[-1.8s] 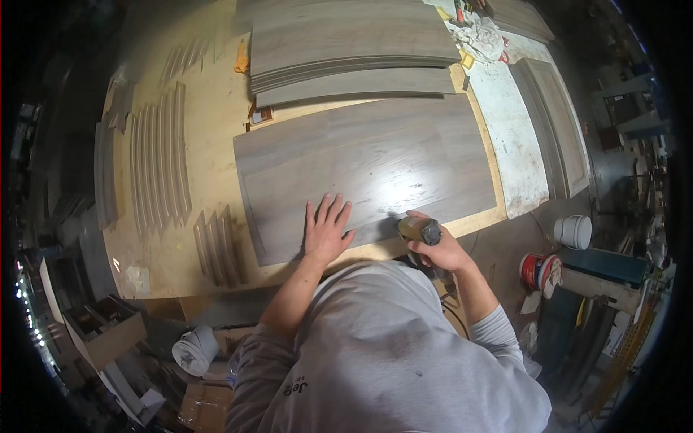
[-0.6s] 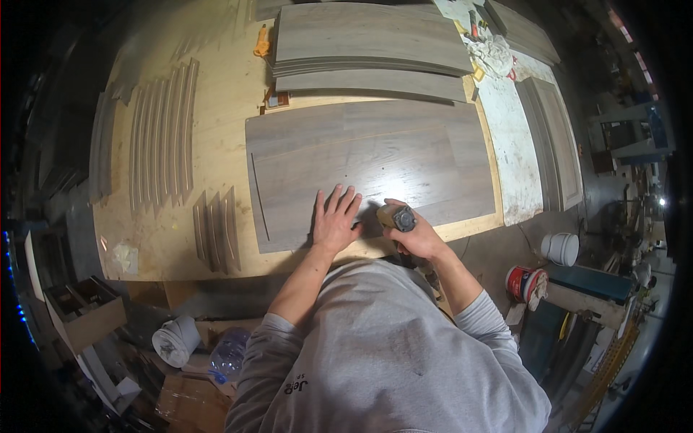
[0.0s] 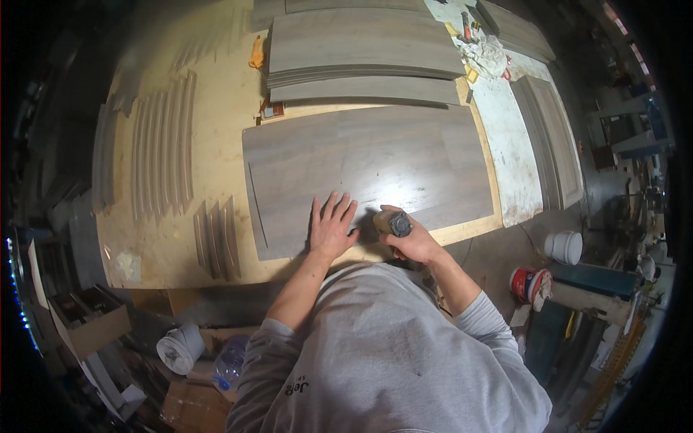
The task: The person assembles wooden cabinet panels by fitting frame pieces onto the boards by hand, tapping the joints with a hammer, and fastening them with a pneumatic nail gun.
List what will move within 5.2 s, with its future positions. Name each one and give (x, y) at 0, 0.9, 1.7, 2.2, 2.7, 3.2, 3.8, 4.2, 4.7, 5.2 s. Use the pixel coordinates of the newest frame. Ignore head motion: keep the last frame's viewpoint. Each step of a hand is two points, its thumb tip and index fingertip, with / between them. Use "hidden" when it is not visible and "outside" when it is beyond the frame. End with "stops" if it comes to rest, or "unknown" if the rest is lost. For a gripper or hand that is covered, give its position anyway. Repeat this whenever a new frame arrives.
yellow pneumatic nail gun: (393, 225) (452, 170) (378, 173) (387, 167) (483, 160) (495, 167) stops
framed wooden cabinet panel: (353, 199) (353, 199) (357, 210) (354, 203) (359, 206) (366, 190) (405, 207) (392, 218) (382, 237) (325, 221)
left hand: (357, 231)/(355, 202) (328, 161)/(318, 141) (351, 189)/(344, 170) (351, 188)/(344, 169) (278, 223)/(265, 213) (242, 205)/(247, 209) (242, 221)/(243, 225) (231, 236)/(250, 229) (267, 268)/(272, 256) (288, 229)/(268, 220)
right hand: (384, 240)/(384, 208) (444, 176)/(444, 152) (371, 188)/(368, 156) (376, 180)/(375, 155) (471, 167)/(481, 142) (451, 162)/(457, 158) (516, 190)/(509, 199) (519, 192)/(511, 201) (492, 219)/(480, 212) (410, 265)/(409, 247)

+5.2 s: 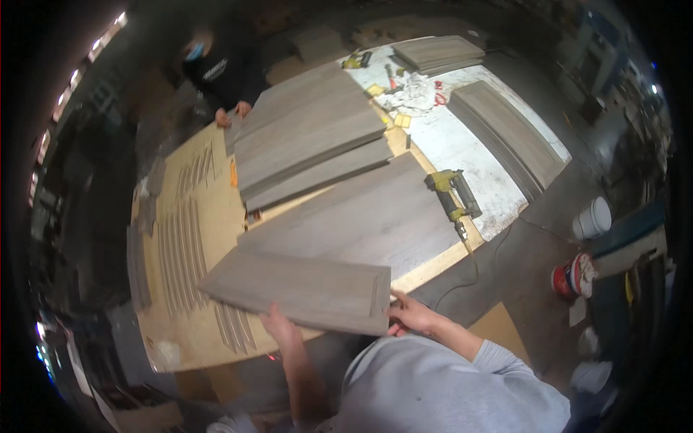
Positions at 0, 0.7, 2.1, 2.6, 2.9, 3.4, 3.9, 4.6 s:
framed wooden cabinet panel: (301, 290) (362, 198) (357, 184) (341, 210) (332, 217) (332, 214) (340, 209) (392, 187)
orange-handled claw hammer: (391, 78) (391, 78) (496, 148) (492, 244) (470, 183) (432, 162) (430, 149) (440, 174)
left hand: (277, 302)/(265, 299) (330, 224)/(321, 214) (394, 172)/(403, 153) (385, 190)/(398, 171) (382, 196)/(396, 177) (379, 196)/(394, 176) (377, 195)/(390, 175) (387, 184)/(401, 170)
right hand: (386, 309)/(388, 295) (429, 124)/(425, 121) (519, 121)/(524, 121) (504, 215)/(490, 215) (464, 173)/(457, 182) (426, 158)/(433, 161) (428, 146)/(432, 144) (443, 163)/(435, 175)

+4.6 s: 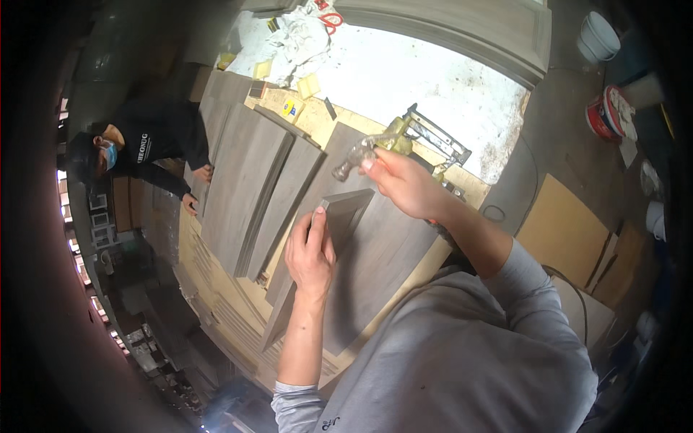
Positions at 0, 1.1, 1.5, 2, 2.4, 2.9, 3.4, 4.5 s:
framed wooden cabinet panel: (319, 254) (296, 282) (292, 275) (301, 293) (303, 287) (325, 270) (364, 286) (566, 17)
orange-handled claw hammer: (377, 165) (391, 184) (411, 215) (342, 79) (302, 68) stops
left hand: (322, 228)/(322, 209) (325, 241)/(324, 220) (293, 295)/(285, 290) (296, 308)/(284, 306) (270, 333)/(269, 341) (289, 319)/(292, 313) (271, 329)/(276, 308) outside
right hand: (366, 165)/(369, 177) (364, 179)/(369, 192) (413, 224)/(404, 201) (335, 80)/(332, 52) (365, 167)/(354, 156) (382, 185)/(383, 176) (521, 186)/(503, 172) (634, 156)/(619, 137)

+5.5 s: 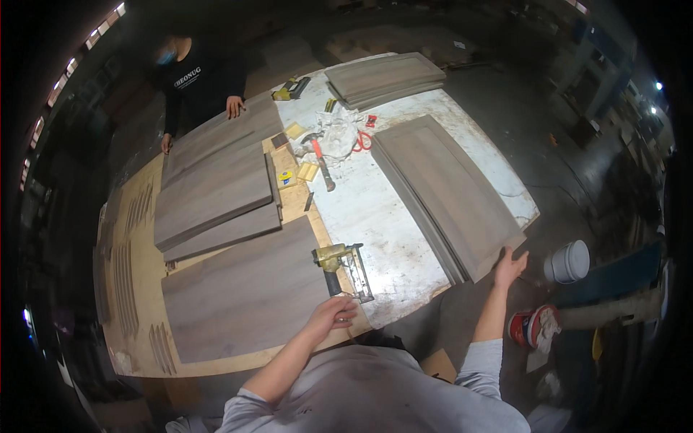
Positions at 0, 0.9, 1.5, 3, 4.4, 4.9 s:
framed wooden cabinet panel: (453, 189) (436, 187) stops
plain gray wooden board: (214, 195) (213, 197) (221, 229) (251, 310) stops
long mitered wooden frame strip: hidden hidden hidden hidden (151, 312) (205, 288)
left hand: (346, 301)/(354, 302) (214, 232)/(200, 216) (215, 268)/(215, 260) (161, 333)/(153, 331) (177, 334)/(167, 320) (213, 319)/(210, 300)
right hand: (507, 247)/(522, 248) (387, 305)/(403, 289) (299, 304)/(307, 294) (269, 306)/(270, 291) (204, 330)/(198, 313) (269, 299)/(263, 282)

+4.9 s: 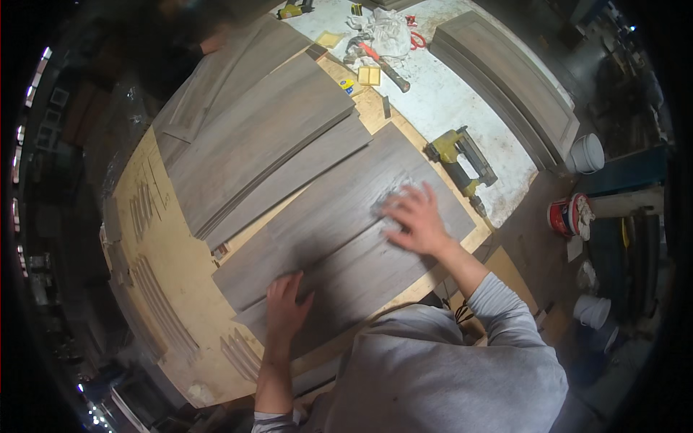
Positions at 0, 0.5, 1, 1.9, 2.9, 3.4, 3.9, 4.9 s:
long mitered wooden frame strip: (325, 258) (340, 211) (335, 203) (299, 251) (274, 289) (274, 289) (274, 289) (338, 216)
short mitered wooden frame strip: (231, 357) (231, 357) (231, 357) (231, 357) (231, 357) (238, 356) (233, 338) (415, 194)
left hand: (313, 296)/(302, 272) (315, 260)/(304, 239) (315, 256)/(304, 237) (265, 283)/(253, 281) (248, 332)/(236, 325) (257, 374)/(240, 366) (251, 358)/(249, 352) (371, 201)/(361, 183)
right hand: (388, 237)/(378, 218) (393, 181)/(401, 167) (397, 175)/(403, 164) (410, 157)/(412, 150) (435, 157)/(438, 142) (387, 292)/(380, 272) (319, 342)/(292, 340) (413, 214)/(421, 192)

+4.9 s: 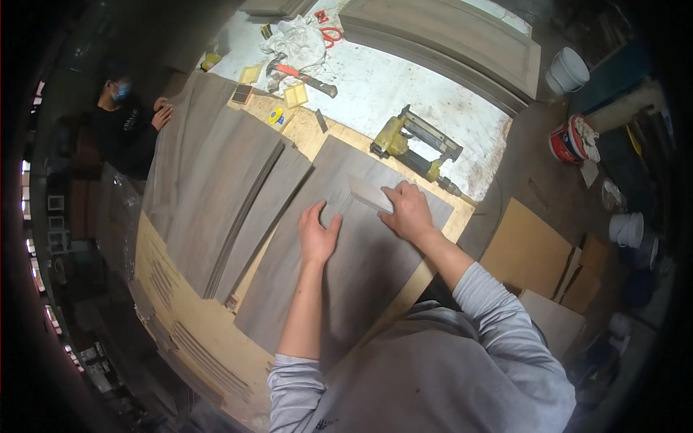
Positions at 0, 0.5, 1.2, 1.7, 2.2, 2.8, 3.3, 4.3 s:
short mitered wooden frame strip: (375, 198) (367, 195) (368, 192) (389, 209) (385, 212) stops
long mitered wooden frame strip: hidden hidden hidden hidden hidden (242, 353) (276, 328) (373, 287)
left hand: (337, 218)/(323, 204) (348, 212)/(336, 196) (353, 209)/(337, 193) (316, 288)/(301, 279) (264, 375)/(260, 387) (295, 374)/(300, 369) (325, 395)/(320, 390) (360, 322)/(347, 304)
right hand: (383, 216)/(384, 191) (363, 205)/(363, 181) (365, 202)/(365, 179) (421, 202)/(421, 187) (411, 231)/(409, 215) (287, 361)/(290, 346) (262, 345)/(260, 329) (411, 229)/(419, 243)

